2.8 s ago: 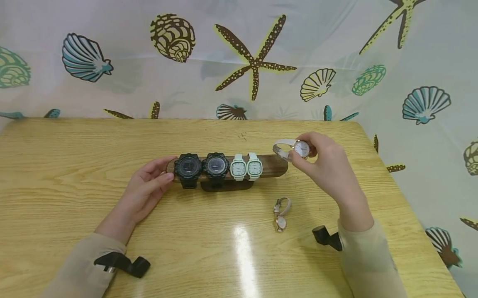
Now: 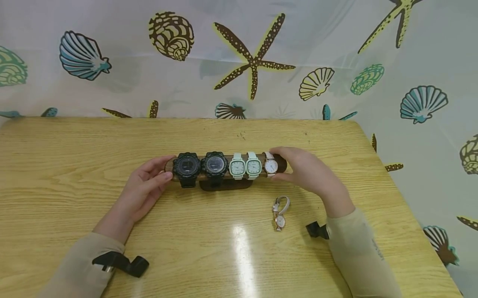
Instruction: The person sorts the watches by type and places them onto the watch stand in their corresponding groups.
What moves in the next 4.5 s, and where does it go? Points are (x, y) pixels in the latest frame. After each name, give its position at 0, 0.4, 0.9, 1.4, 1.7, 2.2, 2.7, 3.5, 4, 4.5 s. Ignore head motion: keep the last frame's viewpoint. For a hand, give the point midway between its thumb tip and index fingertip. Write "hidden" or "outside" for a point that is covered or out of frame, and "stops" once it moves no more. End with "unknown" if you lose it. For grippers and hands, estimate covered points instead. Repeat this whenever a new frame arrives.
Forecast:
white round watch with rose-gold rim: (280, 215) (280, 215) (280, 215) (280, 215) (280, 215) (280, 219) (277, 214) (272, 202) (296, 175) (286, 163)
right hand: (256, 164) (255, 164) (253, 164) (256, 164) (258, 190) (263, 219) (258, 209) (259, 207) (277, 175) (271, 157)

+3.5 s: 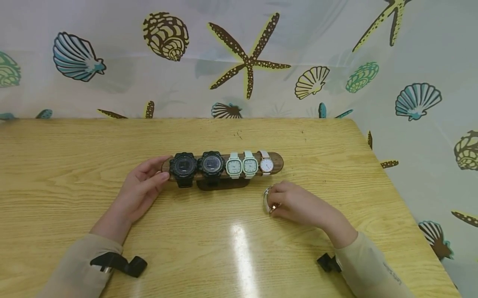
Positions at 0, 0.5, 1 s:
white round watch with rose-gold rim: (269, 201) (293, 173) (283, 161)
right hand: (257, 206) (274, 174) (268, 156)

